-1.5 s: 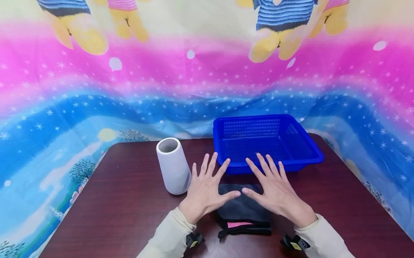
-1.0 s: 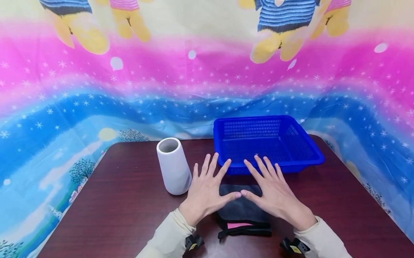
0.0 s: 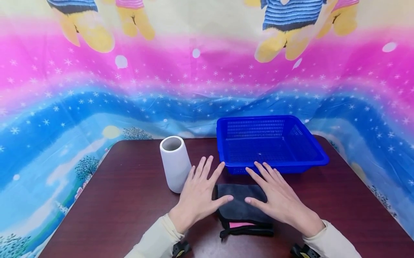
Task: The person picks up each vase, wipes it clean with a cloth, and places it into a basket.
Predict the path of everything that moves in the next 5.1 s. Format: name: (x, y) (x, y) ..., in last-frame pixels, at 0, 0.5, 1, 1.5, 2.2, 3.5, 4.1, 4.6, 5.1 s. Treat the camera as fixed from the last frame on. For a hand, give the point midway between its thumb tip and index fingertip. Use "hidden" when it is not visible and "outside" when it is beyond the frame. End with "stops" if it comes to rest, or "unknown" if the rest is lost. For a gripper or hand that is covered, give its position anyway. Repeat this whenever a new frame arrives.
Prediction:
left hand: (231, 180) (220, 182) (211, 183) (203, 184) (186, 182) (168, 154) (174, 148) stops
right hand: (248, 185) (247, 188) (243, 194) (242, 196) unknown

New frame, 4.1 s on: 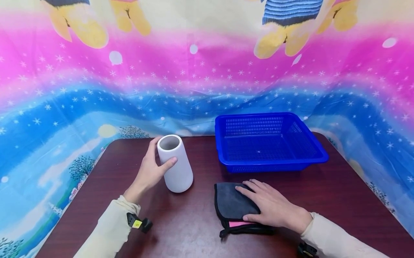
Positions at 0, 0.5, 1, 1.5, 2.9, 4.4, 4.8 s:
gray and pink cloth with black trim: (242, 205) (242, 205) (242, 206) (241, 200) (241, 195) (224, 181) (220, 177)
right hand: (241, 203) (240, 208) (240, 211) (242, 207) (246, 200) (231, 185) (228, 180)

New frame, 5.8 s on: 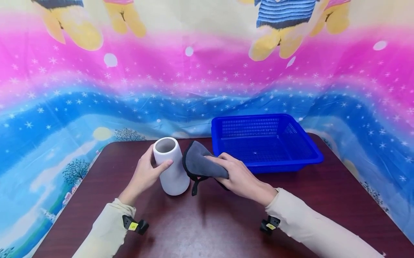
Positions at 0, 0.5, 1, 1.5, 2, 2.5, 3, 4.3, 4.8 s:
gray and pink cloth with black trim: (203, 163) (194, 160) (187, 160) (185, 161) (185, 163) (186, 167) (187, 169) (191, 180) (194, 187)
right hand: (209, 167) (200, 164) (194, 165) (192, 167) (191, 169) (190, 172) (192, 175) (196, 187) (201, 195)

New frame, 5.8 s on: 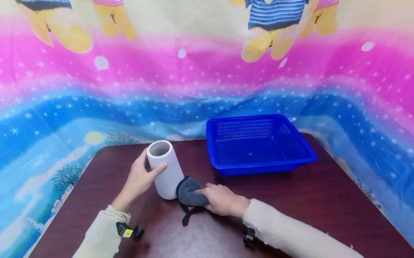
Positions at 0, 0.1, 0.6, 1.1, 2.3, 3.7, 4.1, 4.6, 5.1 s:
gray and pink cloth with black trim: (191, 194) (192, 194) (195, 195) (198, 195) (197, 186) (198, 168) (195, 164) (191, 160) (185, 157)
right hand: (199, 201) (200, 201) (202, 202) (205, 200) (204, 191) (202, 173) (200, 169) (196, 166) (190, 163)

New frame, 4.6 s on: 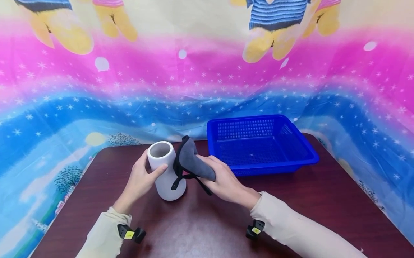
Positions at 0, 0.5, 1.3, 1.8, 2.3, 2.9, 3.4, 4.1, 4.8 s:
gray and pink cloth with black trim: (191, 161) (186, 158) (180, 160) (179, 161) (180, 164) (182, 167) (182, 169) (183, 173) (184, 176)
right hand: (197, 167) (191, 164) (183, 166) (183, 167) (183, 170) (184, 173) (185, 175) (186, 178) (188, 182)

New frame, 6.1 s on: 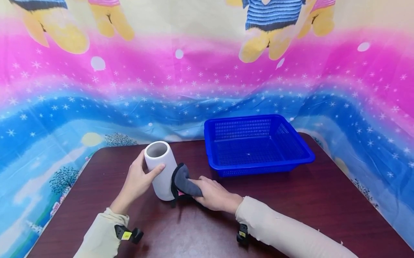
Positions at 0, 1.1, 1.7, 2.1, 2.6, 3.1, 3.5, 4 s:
gray and pink cloth with black trim: (186, 183) (189, 192) (191, 193) (193, 194) (194, 193) (195, 191) (195, 188) (194, 181)
right hand: (190, 191) (195, 201) (198, 201) (200, 202) (201, 200) (203, 198) (202, 194) (201, 188)

